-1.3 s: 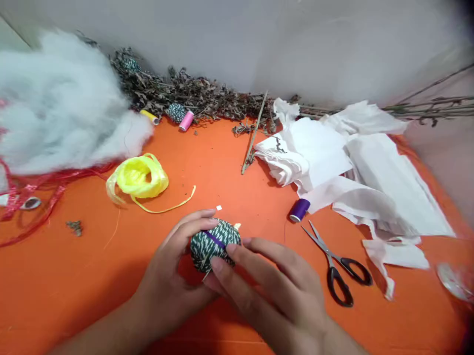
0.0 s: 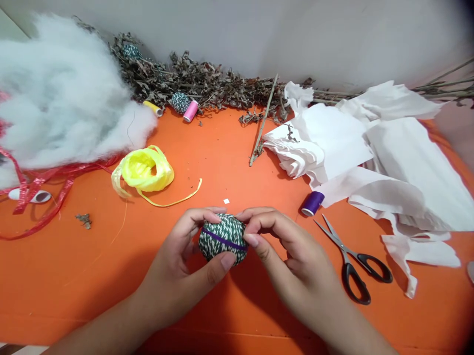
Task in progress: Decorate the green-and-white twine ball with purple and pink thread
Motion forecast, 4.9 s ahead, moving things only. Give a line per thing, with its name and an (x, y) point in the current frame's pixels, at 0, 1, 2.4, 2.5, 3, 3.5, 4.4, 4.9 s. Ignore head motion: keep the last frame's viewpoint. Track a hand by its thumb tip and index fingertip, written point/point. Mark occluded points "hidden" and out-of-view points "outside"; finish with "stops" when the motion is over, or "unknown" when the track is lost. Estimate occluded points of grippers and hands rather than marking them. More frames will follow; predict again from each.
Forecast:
green-and-white twine ball with purple band: (223, 242) (224, 240) (223, 239) (223, 239) (223, 240) (223, 240) (213, 230) (212, 231)
left hand: (228, 253)/(217, 227) (233, 257)/(217, 227) (231, 260)/(217, 229) (231, 260)/(217, 229) (231, 260)/(220, 230) (233, 255)/(221, 228) (224, 241)/(224, 221) (224, 242)/(223, 222)
right hand: (251, 236)/(247, 240) (248, 237)/(243, 237) (248, 240)/(244, 241) (247, 239)/(243, 242) (248, 241)/(244, 244) (254, 232)/(243, 225) (246, 236)/(236, 231) (248, 232)/(239, 229)

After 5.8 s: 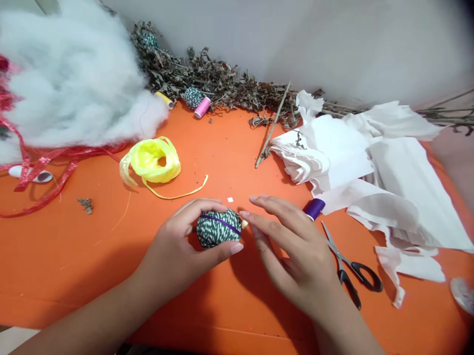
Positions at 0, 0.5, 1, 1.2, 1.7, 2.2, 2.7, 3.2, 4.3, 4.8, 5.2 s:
green-and-white twine ball with purple band: (219, 230) (223, 228) (237, 223) (240, 219) (239, 218) (238, 219) (237, 221) (235, 222) (230, 225) (236, 221) (242, 215)
sewing needle: hidden hidden hidden hidden (223, 229) (225, 227) (225, 234) (217, 230) (208, 235) (211, 239) (172, 207)
left hand: (236, 245)/(224, 215) (230, 229)/(219, 207) (212, 228)/(221, 201) (220, 239)/(216, 235) (213, 235)/(216, 245) (208, 236)/(212, 249) (210, 244)/(213, 257) (207, 234)/(210, 243) (196, 234)/(202, 246) (196, 247)/(201, 262) (145, 216)/(141, 236)
right hand: (263, 232)/(241, 214) (227, 260)/(235, 207) (237, 244)/(250, 205) (241, 237)/(252, 203) (241, 235)/(251, 204) (239, 237)/(249, 205) (239, 240)/(248, 207) (236, 240)/(244, 207) (232, 242)/(237, 210) (236, 239)/(247, 203) (243, 233)/(253, 200)

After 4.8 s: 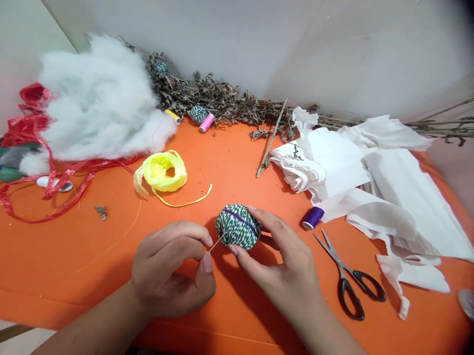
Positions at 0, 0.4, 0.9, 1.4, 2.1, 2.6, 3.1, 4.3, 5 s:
green-and-white twine ball with purple band: (238, 227) (243, 222) (249, 220) (233, 228) (230, 230) (232, 232) (229, 235) (227, 238) (228, 239)
sewing needle: (216, 245) (181, 214) (218, 206) (241, 201) stops
left hand: (203, 249)/(208, 262) (160, 221)/(157, 238) (216, 214)/(216, 208) (229, 231)/(228, 206) (226, 235)/(229, 209) (229, 228)/(229, 205) (232, 242)/(231, 208) (227, 252)/(233, 215) (228, 252)/(234, 216)
right hand: (238, 244)/(248, 211) (244, 239)/(253, 208) (251, 239)/(261, 207) (240, 247)/(241, 220) (235, 248)/(235, 219) (243, 244)/(241, 220) (241, 243)/(238, 226) (238, 251)/(236, 224) (237, 250)/(235, 225)

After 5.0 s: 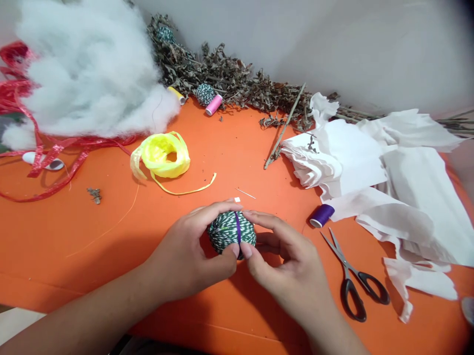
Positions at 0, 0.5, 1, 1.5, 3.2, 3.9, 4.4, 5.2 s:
green-and-white twine ball with purple band: (233, 233) (231, 233) (231, 233) (231, 233) (242, 247) (236, 254) (232, 252) (232, 254)
black-handled scissors: (347, 266) (347, 266) (347, 266) (347, 266) (391, 293) (264, 234) (258, 231) (259, 236)
left hand: (232, 247)/(240, 209) (231, 246)/(240, 210) (230, 243)/(240, 212) (230, 246)/(241, 211) (250, 272)/(250, 226) (214, 277)/(231, 242) (220, 252)/(228, 240) (226, 256)/(231, 231)
right hand: (243, 246)/(243, 219) (243, 246)/(241, 221) (242, 247)/(239, 218) (243, 246)/(239, 218) (390, 312)/(396, 298) (249, 253)/(262, 238) (244, 247)/(257, 233) (248, 252)/(258, 238)

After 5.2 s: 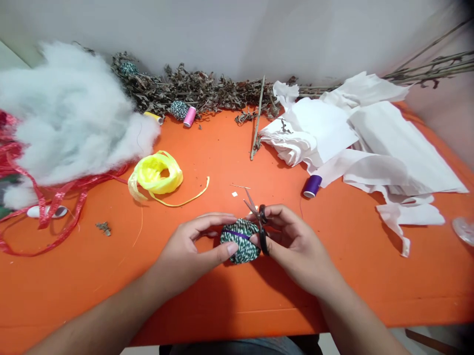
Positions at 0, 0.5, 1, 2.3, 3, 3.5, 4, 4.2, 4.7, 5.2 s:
black-handled scissors: (259, 218) (259, 219) (258, 219) (255, 220) (254, 217) (259, 213) (290, 302) (282, 289) (276, 266) (274, 254)
left hand: (236, 245)/(235, 223) (235, 246)/(237, 223) (238, 249)/(238, 227) (240, 240)/(241, 229) (223, 254)/(231, 257) (223, 250)/(228, 256) (222, 252)/(228, 255) (222, 252)/(230, 255) (221, 249)/(230, 253) (221, 244)/(231, 249)
right hand: (254, 235)/(260, 221) (253, 234)/(259, 221) (254, 234)/(259, 221) (253, 237)/(257, 222) (247, 235)/(256, 218) (260, 231)/(266, 215) outside/(314, 335) (305, 338)/(305, 314) (313, 330)/(298, 294) (300, 292)/(289, 296)

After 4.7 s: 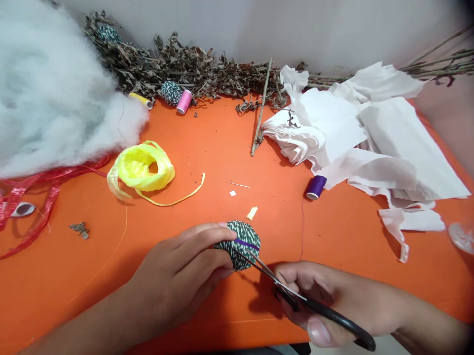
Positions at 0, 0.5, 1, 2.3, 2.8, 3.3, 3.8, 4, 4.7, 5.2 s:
green-and-white twine ball with purple band: (239, 245) (238, 242) (239, 243) (237, 242) (237, 242) (237, 242) (237, 243) (237, 243) (239, 250) (230, 253)
black-handled scissors: (280, 283) (278, 270) (276, 269) (270, 263) (269, 264) (267, 263) (268, 264) (266, 263) (319, 245) (281, 233)
left hand: (216, 261)/(227, 265) (216, 255)/(228, 261) (218, 257)/(229, 264) (218, 255)/(227, 264) (218, 255)/(226, 266) (219, 256)/(226, 266) (219, 255)/(227, 265) (219, 256)/(226, 266) (224, 268)/(234, 269) (219, 276)/(231, 274)
right hand: outside/(300, 311) (310, 321)/(291, 313) (290, 321)/(309, 303) (294, 332)/(304, 289) (279, 316)/(306, 289) (284, 322)/(308, 289) (288, 328)/(306, 289) (290, 326)/(305, 290) (279, 267)/(286, 254) (240, 259)/(256, 237)

